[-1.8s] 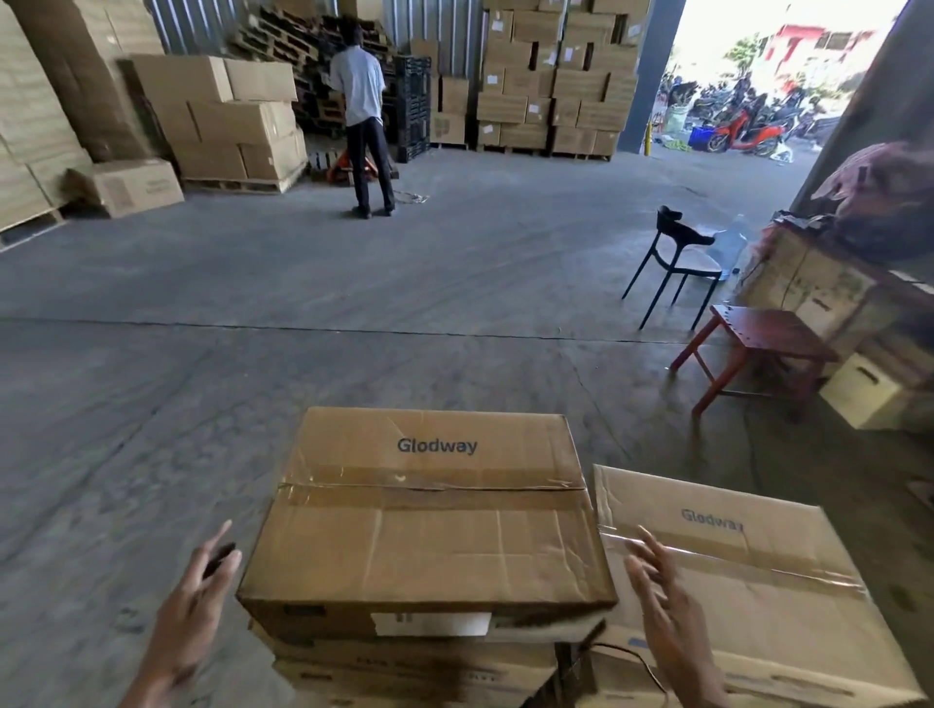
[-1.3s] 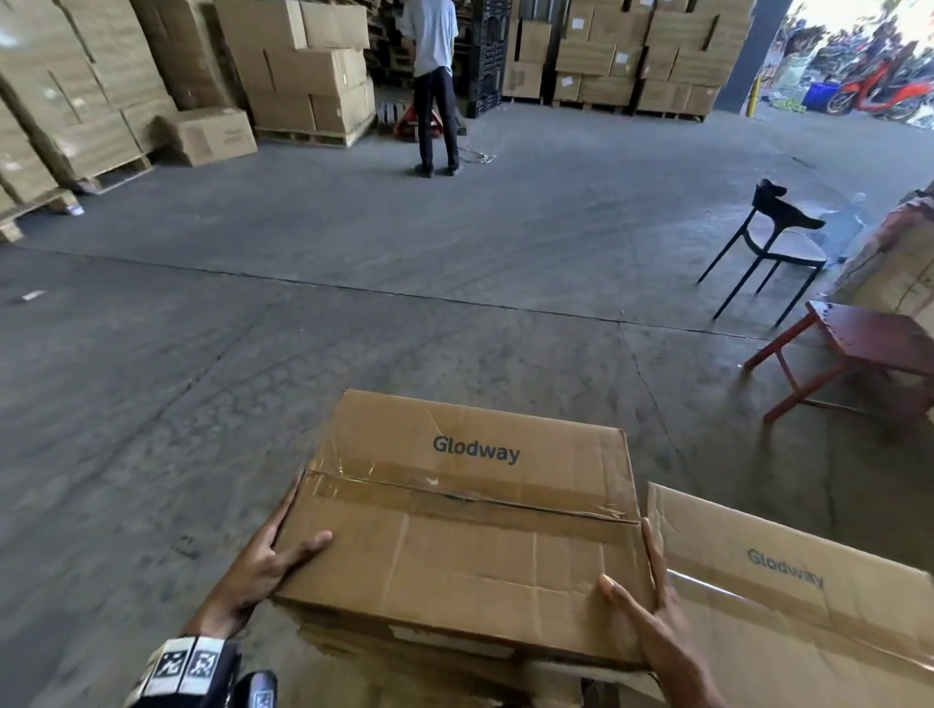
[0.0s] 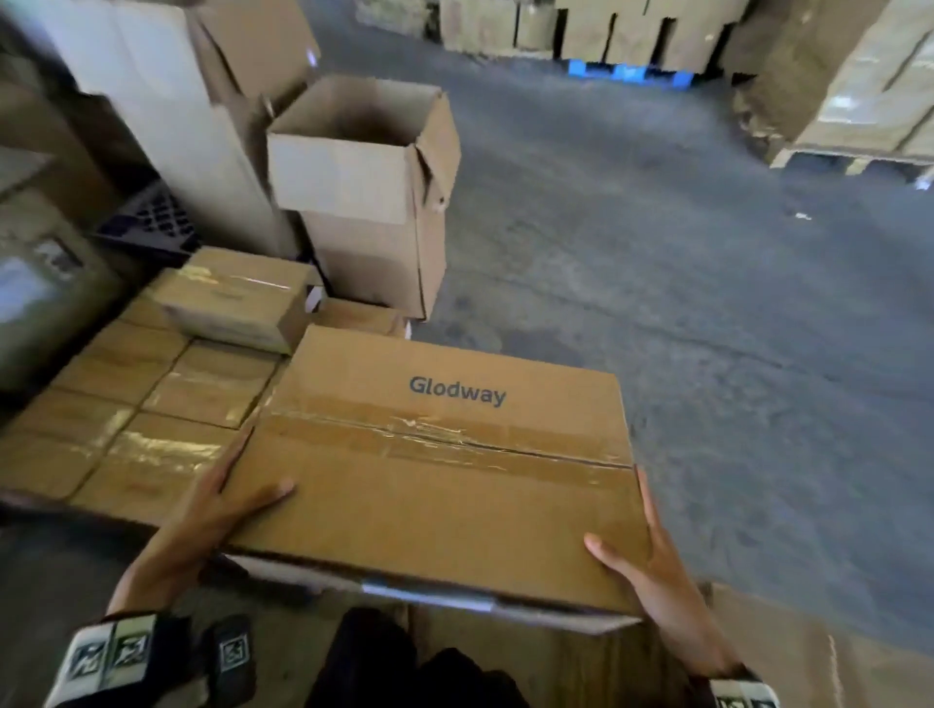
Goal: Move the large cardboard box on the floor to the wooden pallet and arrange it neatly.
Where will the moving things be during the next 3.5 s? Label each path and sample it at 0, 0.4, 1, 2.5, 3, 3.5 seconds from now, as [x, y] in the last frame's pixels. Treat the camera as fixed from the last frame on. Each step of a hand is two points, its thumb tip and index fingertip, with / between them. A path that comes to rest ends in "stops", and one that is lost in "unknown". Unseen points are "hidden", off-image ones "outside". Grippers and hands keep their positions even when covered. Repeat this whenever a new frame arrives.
Glodway cardboard box with white label: [442, 470] [350, 401] [311, 304] [331, 273] [328, 274] [312, 272]
left hand: [302, 481]/[270, 415] [236, 433]/[205, 378] [231, 336]/[221, 314] [301, 309]/[282, 295] [295, 313]/[284, 299] unknown
right hand: [585, 531]/[638, 470] [483, 432]/[519, 374] [412, 335]/[454, 307] [378, 336]/[410, 310] [382, 333]/[408, 321] unknown

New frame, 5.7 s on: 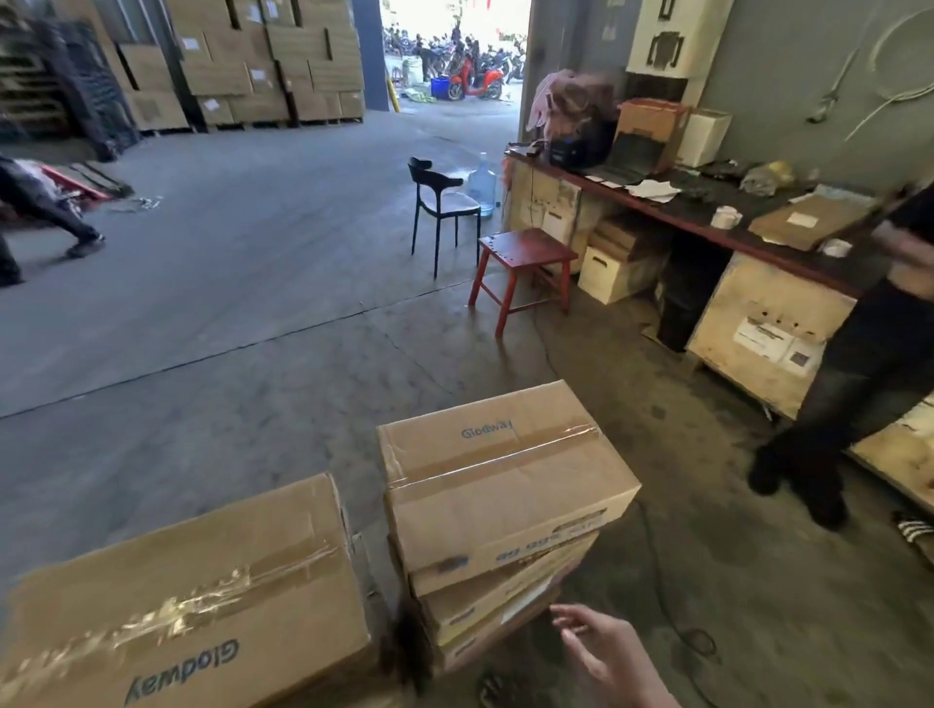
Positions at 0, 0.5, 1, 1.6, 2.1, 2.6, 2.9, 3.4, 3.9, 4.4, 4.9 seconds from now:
Glodway cardboard box with blue print: [504, 474] [516, 445] [514, 441] [507, 363] [291, 489] hidden hidden hidden hidden hidden hidden

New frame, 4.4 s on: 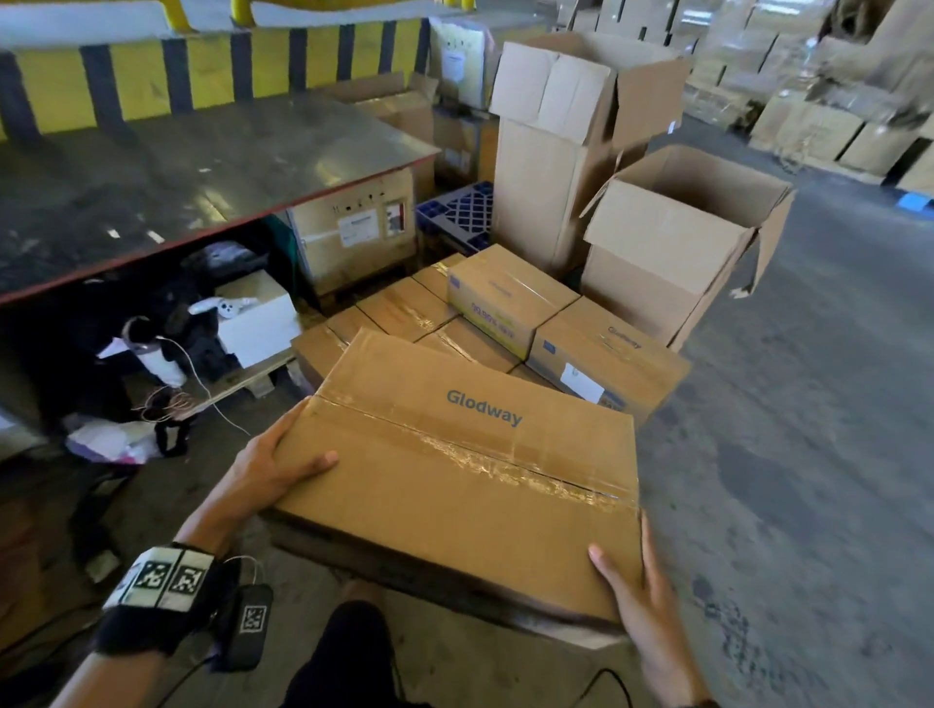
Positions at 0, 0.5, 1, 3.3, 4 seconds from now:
Glodway cardboard box with blue print: [460, 474] [437, 408] [451, 391] [462, 347] [462, 347]
left hand: [337, 453]/[311, 393] [358, 274]/[345, 276] [402, 290]/[399, 283] unknown
right hand: [587, 541]/[638, 503] [472, 350]/[517, 354] [471, 333]/[505, 345] unknown

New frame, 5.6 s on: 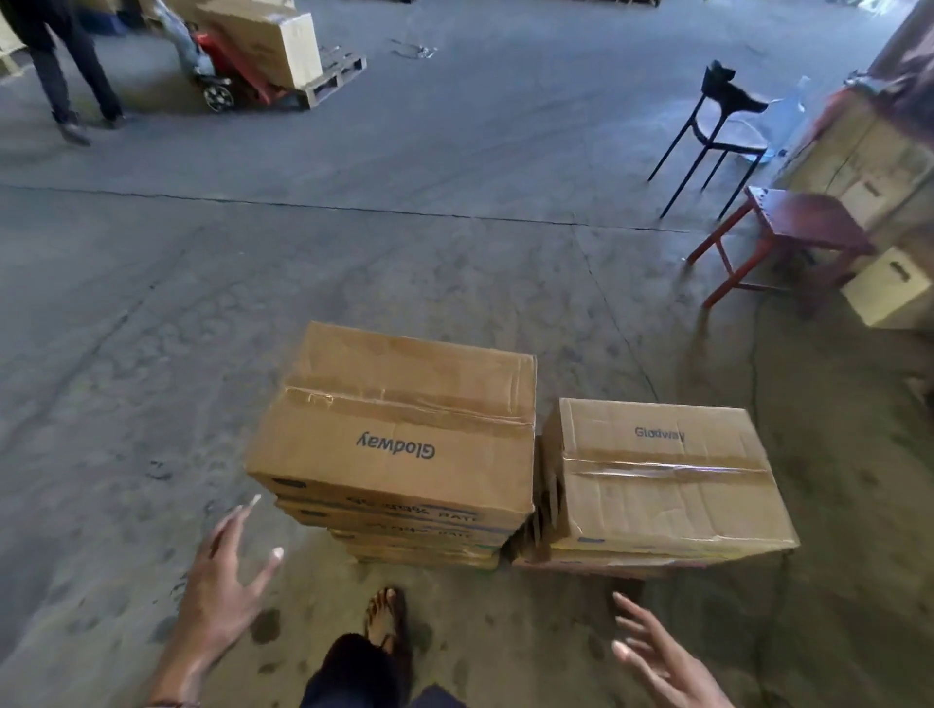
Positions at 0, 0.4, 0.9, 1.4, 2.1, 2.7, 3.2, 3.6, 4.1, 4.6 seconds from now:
Glodway cardboard box with diamond mark: [401, 420] [404, 421] [406, 423] [371, 389] outside outside outside outside outside outside

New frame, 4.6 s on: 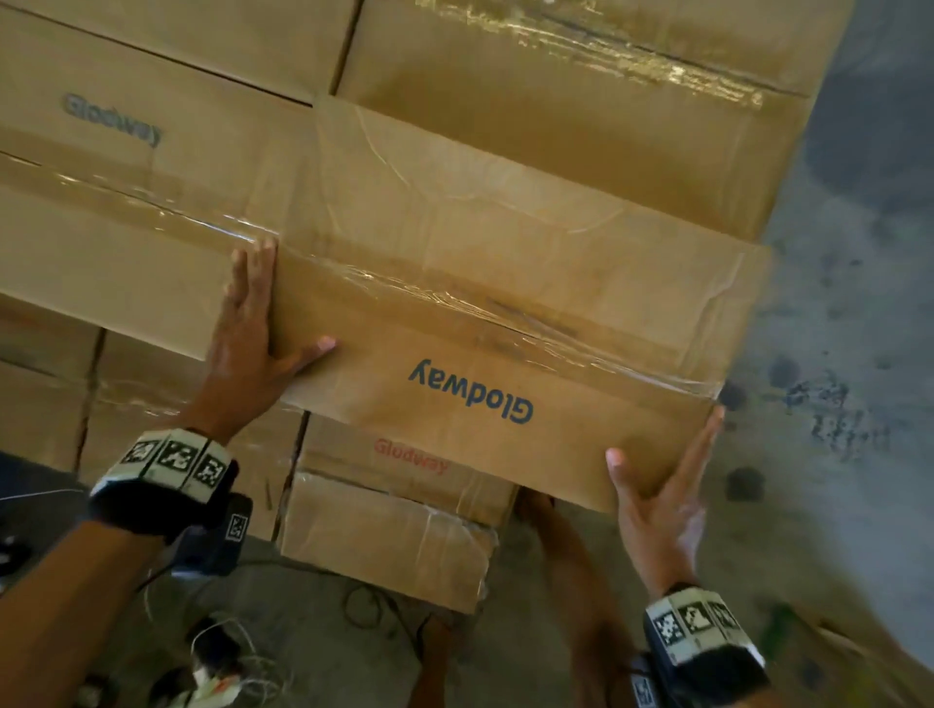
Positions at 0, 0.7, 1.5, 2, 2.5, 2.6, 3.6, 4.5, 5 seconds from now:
Glodway cardboard box with diamond mark: [511, 307] [501, 301] [492, 288] stops
left hand: [341, 333]/[265, 245] [344, 331]/[283, 250] unknown
right hand: [606, 446]/[720, 409] [603, 435]/[699, 395] unknown

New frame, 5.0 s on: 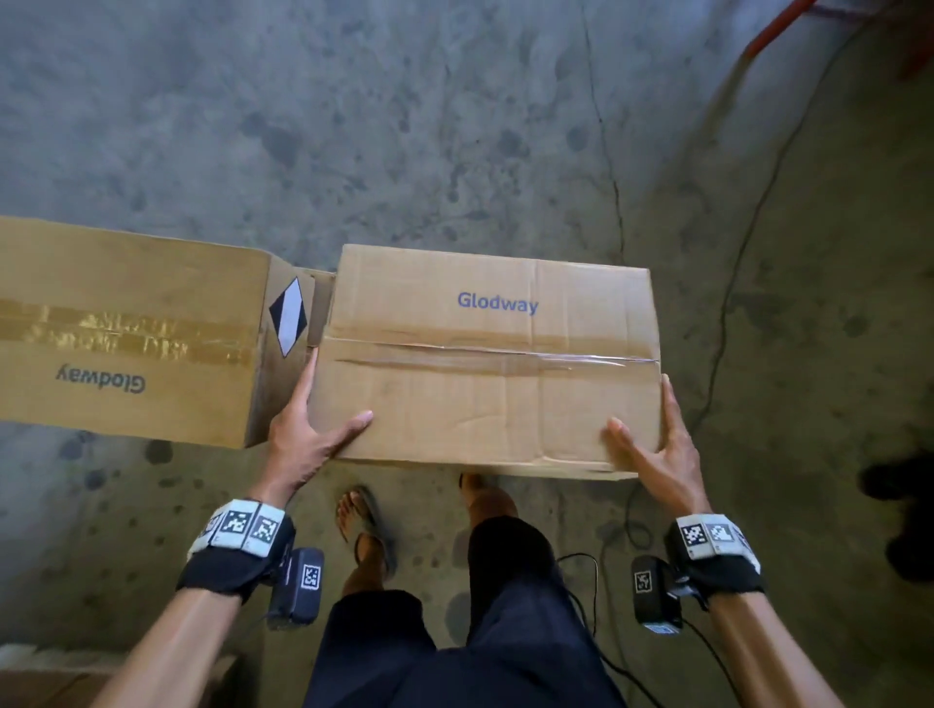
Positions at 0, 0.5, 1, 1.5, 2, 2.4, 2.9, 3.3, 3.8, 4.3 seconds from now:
Glodway cardboard box with yellow stripe: [489, 361] [387, 369] outside outside outside outside outside outside outside outside
left hand: [369, 415]/[315, 349] [183, 509]/[46, 392] outside outside outside outside outside outside outside outside
right hand: [613, 420]/[669, 371] [630, 439]/[706, 334] outside/[2, 435] outside outside outside outside outside outside outside

